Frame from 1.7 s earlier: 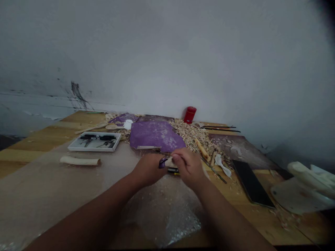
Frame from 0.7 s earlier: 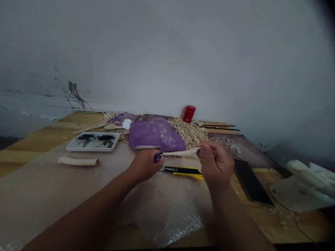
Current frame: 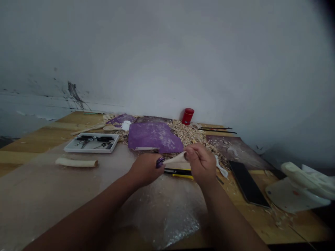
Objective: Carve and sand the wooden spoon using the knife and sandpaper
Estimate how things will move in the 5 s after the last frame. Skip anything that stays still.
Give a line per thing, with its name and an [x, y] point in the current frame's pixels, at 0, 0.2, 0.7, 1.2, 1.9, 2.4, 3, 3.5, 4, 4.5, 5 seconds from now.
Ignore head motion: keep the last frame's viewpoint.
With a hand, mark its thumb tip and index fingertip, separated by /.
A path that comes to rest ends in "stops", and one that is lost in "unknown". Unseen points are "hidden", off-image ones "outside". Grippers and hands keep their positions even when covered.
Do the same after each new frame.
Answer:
small pale wooden spoon: [177, 160] [168, 162] [170, 162] [176, 159] [180, 156] [166, 162] [184, 150] [182, 153] [190, 145] [159, 157] [158, 162]
folded purple sandpaper: [160, 162] [160, 163] [163, 163] [161, 164] [160, 161] [160, 161] [158, 158] [153, 161] [155, 162] [149, 166] [149, 166]
left hand: [163, 166]/[160, 168] [164, 167]/[162, 170] [165, 166]/[162, 169] [166, 166]/[163, 168] [166, 165]/[162, 168] [166, 166]/[163, 169] [164, 159]/[157, 166] [165, 156]/[162, 159] [159, 147]/[162, 150] [156, 145]/[159, 149] [154, 146]/[156, 149]
right hand: [180, 153]/[176, 155] [174, 157]/[170, 159] [178, 153]/[175, 155] [181, 149]/[177, 153] [185, 149]/[180, 151] [172, 156]/[169, 158] [198, 141]/[194, 143] [192, 142]/[191, 143] [183, 148]/[175, 150] [163, 161]/[165, 156] [163, 165]/[169, 163]

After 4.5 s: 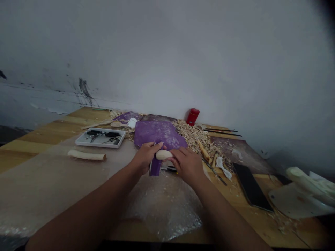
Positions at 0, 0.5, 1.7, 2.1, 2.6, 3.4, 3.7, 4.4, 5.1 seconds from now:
small pale wooden spoon: [165, 155] [164, 160] [168, 150] [163, 157] [174, 164] [193, 174] [190, 177] [188, 160] [187, 147]
folded purple sandpaper: [155, 163] [155, 163] [159, 154] [156, 158] [165, 172] [164, 173] [163, 174] [164, 172] [165, 159]
left hand: [164, 143]/[166, 148] [161, 144]/[163, 148] [160, 139]/[167, 136] [163, 144]/[168, 144] [167, 149]/[180, 166] [168, 149]/[183, 165] [165, 148]/[182, 165] [165, 148]/[181, 164] [174, 154]/[176, 153]
right hand: [169, 159]/[171, 154] [169, 163]/[174, 161] [179, 156]/[175, 152] [162, 170]/[158, 171] [178, 160]/[172, 175] [176, 173]/[168, 192] [174, 182]/[168, 191] [182, 161]/[176, 173] [204, 144]/[206, 142]

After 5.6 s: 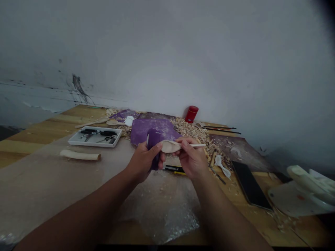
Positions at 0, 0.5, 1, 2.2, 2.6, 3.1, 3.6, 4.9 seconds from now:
small pale wooden spoon: [176, 146] [178, 152] [163, 147] [166, 143] [167, 140] [154, 156] [169, 139] [167, 140]
folded purple sandpaper: [154, 148] [160, 156] [149, 139] [156, 145] [155, 147] [148, 146] [155, 147] [153, 148]
left hand: [162, 144]/[162, 153] [168, 150]/[170, 157] [157, 140]/[155, 144] [156, 141]/[158, 153] [153, 140]/[152, 160] [148, 136]/[158, 151] [152, 138]/[160, 152] [153, 136]/[160, 149]
right hand: [184, 143]/[181, 143] [209, 136]/[201, 144] [169, 152]/[166, 145] [168, 151]/[169, 145] [168, 150]/[171, 149] [160, 157]/[163, 154] [169, 149]/[171, 148] [167, 150]/[171, 152]

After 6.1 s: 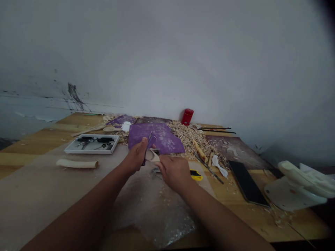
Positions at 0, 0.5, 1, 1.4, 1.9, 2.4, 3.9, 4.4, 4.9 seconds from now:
small pale wooden spoon: [154, 158] [165, 143] [153, 160] [152, 159] [164, 144] [151, 159] [154, 156] [166, 143] [152, 160]
folded purple sandpaper: [148, 148] [147, 148] [147, 148] [146, 147] [151, 151] [146, 148] [146, 147] [154, 151] [146, 147]
right hand: [160, 159]/[164, 160] [166, 153]/[169, 154] [159, 161]/[163, 162] [159, 161]/[163, 161] [165, 154]/[168, 156] [159, 160]/[162, 160] [160, 160]/[162, 160] [166, 152]/[169, 154] [159, 161]/[162, 162]

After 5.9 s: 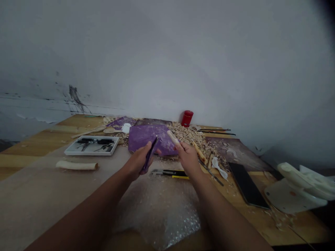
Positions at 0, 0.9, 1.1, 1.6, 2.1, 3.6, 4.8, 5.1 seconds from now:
small pale wooden spoon: [174, 139] [164, 155] [166, 157] [163, 156] [164, 157] [168, 173] [162, 158] [157, 154]
folded purple sandpaper: [149, 154] [150, 151] [151, 151] [150, 150] [152, 150] [159, 156] [151, 147] [149, 146]
left hand: [150, 143]/[160, 151] [158, 150]/[157, 153] [159, 151]/[157, 154] [158, 151]/[157, 153] [159, 151]/[158, 153] [165, 163]/[164, 163] [159, 153]/[157, 153] [155, 147]/[155, 152]
right hand: [176, 144]/[173, 151] [241, 178]/[251, 174] [238, 184]/[251, 181] [237, 181]/[251, 175] [253, 192]/[259, 185] [250, 198]/[273, 216] [168, 165]/[170, 154] [161, 157]/[163, 156]

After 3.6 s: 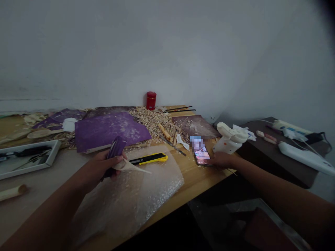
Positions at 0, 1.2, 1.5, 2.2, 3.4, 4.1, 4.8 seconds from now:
small pale wooden spoon: [129, 166] [117, 154] [111, 151] [118, 143] [111, 149] [109, 152] [110, 147]
folded purple sandpaper: [115, 152] [100, 145] [99, 144] [109, 155] hidden [99, 149] [100, 153]
left hand: [123, 158]/[124, 157] [113, 149]/[112, 149] [107, 143]/[110, 149] [110, 143]/[115, 154] unknown
right hand: [204, 160]/[217, 167] [125, 159]/[128, 146] [115, 153]/[122, 150] [120, 151]/[127, 148] [115, 154]/[123, 151] stops

